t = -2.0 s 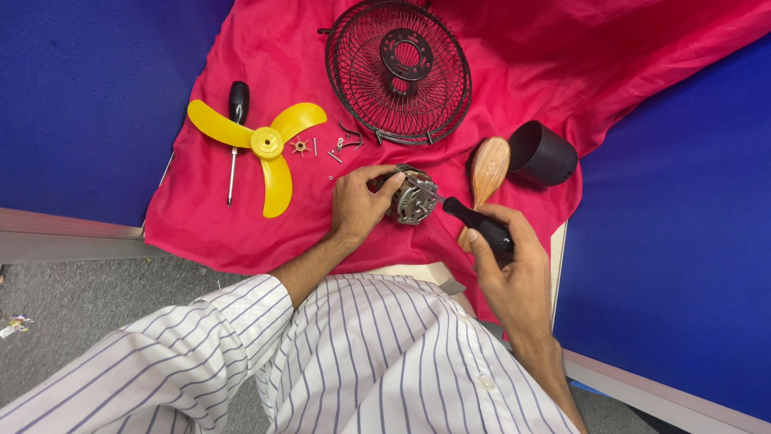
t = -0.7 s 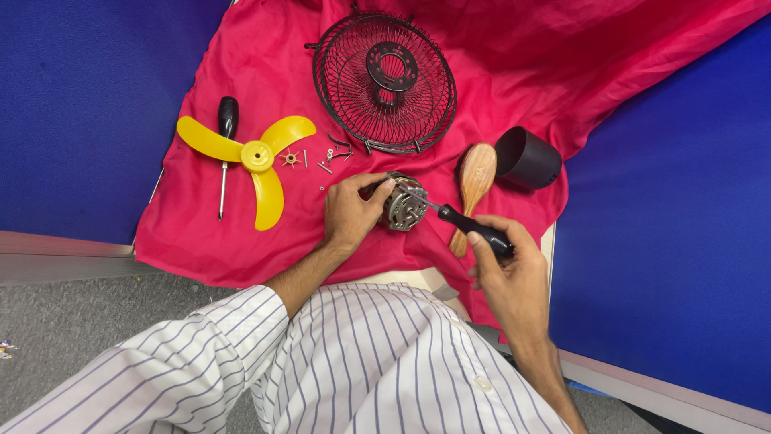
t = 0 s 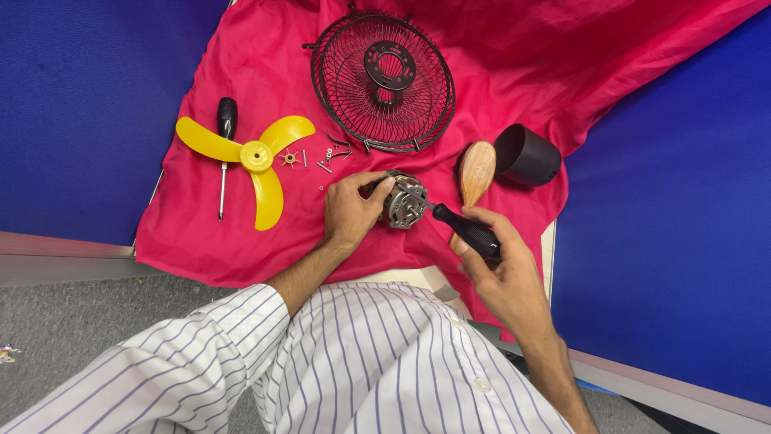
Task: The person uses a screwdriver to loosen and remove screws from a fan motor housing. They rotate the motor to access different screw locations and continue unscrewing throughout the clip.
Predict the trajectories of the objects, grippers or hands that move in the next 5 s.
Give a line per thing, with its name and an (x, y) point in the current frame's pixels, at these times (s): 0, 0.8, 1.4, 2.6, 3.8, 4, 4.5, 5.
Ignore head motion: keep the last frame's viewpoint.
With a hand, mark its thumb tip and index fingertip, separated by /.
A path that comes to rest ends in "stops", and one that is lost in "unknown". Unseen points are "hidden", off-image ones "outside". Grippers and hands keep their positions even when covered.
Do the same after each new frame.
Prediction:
right hand: (455, 242)/(467, 213) (456, 242)/(468, 228) (473, 238)/(481, 239) (454, 247)/(461, 219) (458, 238)/(468, 216) (455, 243)/(458, 220) (464, 240)/(465, 221) (470, 233)/(466, 221)

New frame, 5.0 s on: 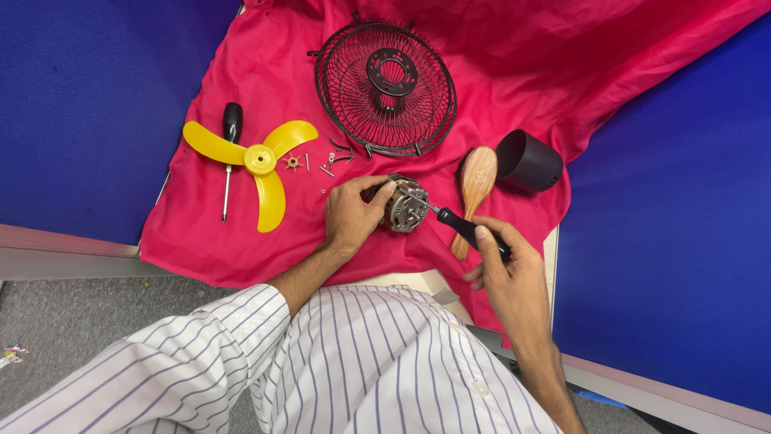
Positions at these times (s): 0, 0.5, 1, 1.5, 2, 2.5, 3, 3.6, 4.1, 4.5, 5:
right hand: (474, 237)/(471, 225) (476, 233)/(483, 215) (461, 238)/(476, 210) (460, 242)/(470, 216) (473, 233)/(476, 221) (462, 251)/(463, 228) (461, 237)/(468, 222) (465, 239)/(464, 231) (468, 231)/(464, 232) (454, 245)/(462, 229) (444, 256)/(455, 224)

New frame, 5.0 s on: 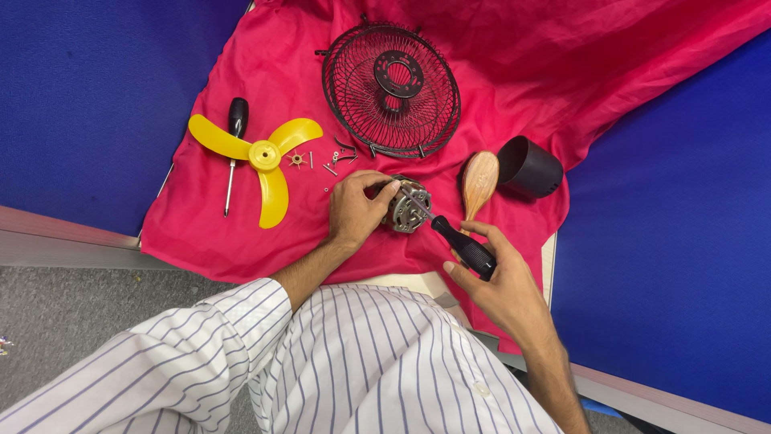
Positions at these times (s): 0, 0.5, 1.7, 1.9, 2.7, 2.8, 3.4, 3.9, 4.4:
right hand: (448, 257)/(459, 227) (445, 263)/(463, 233) (456, 249)/(467, 234) (454, 257)/(463, 230) (467, 236)/(462, 235) (457, 247)/(468, 230) (449, 252)/(460, 224) (458, 249)/(466, 233) (466, 234)/(461, 230)

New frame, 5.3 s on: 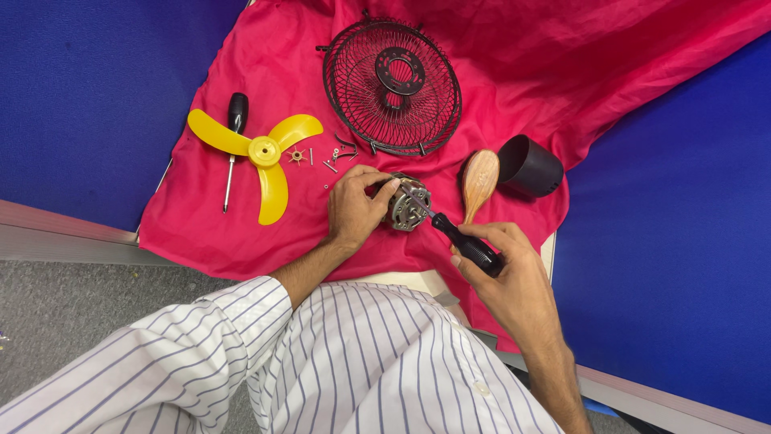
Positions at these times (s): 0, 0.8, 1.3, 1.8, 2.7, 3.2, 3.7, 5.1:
right hand: (453, 254)/(461, 225) (452, 261)/(461, 241) (456, 260)/(462, 237) (456, 257)/(463, 234) (453, 248)/(459, 229) (455, 249)/(456, 234) (451, 250)/(456, 226) (449, 256)/(451, 223)

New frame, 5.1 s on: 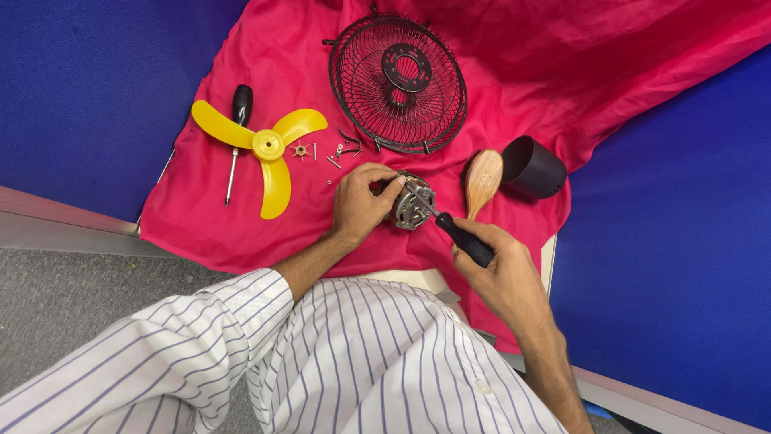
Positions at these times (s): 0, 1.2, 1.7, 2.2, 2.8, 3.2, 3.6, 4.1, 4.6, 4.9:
black-handled screwdriver: (451, 227) (450, 221) (448, 217) (448, 218) (444, 222) (445, 218) (444, 219) (445, 233) (477, 222) (465, 231)
left hand: (400, 179)/(395, 174) (401, 176)/(397, 173) (401, 174)/(397, 172) (402, 178)/(395, 174) (398, 177)/(393, 176) (398, 175)/(394, 174) (398, 175)/(394, 172) (395, 183)/(388, 172) (409, 187)/(400, 171) (419, 200)/(418, 181)
right hand: (457, 252)/(459, 219) (464, 229)/(451, 216) (467, 217)/(458, 227) (451, 231)/(456, 212) (442, 234)/(443, 209) (446, 229)/(444, 211) (454, 220)/(446, 212) (464, 229)/(456, 241) (483, 235)/(478, 217) (470, 246)/(467, 228)

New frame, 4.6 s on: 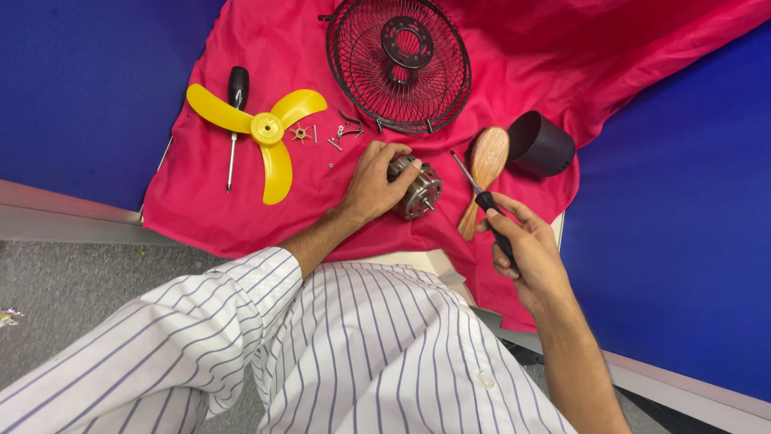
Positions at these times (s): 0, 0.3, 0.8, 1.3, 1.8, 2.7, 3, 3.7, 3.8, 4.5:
metal fan motor: (417, 188) (421, 197) (411, 186) (403, 174) (400, 166) stops
black-handled screwdriver: (485, 203) (473, 213) (475, 217) (452, 229) (442, 225) (439, 221) (440, 221) (445, 217) (447, 216) (440, 217)
left hand: (414, 168)/(405, 151) (425, 181)/(424, 161) (404, 164)/(414, 156) (397, 160)/(404, 151) (410, 162)/(408, 148) (405, 154)/(403, 146) stops
right hand: (492, 216)/(486, 198) (478, 228)/(475, 209) (473, 233)/(476, 212) (455, 248)/(457, 227) (441, 245)/(444, 222) (437, 241)/(441, 220) (436, 241)/(444, 216) (443, 235)/(451, 211) (444, 232)/(450, 209) (448, 223)/(437, 224)

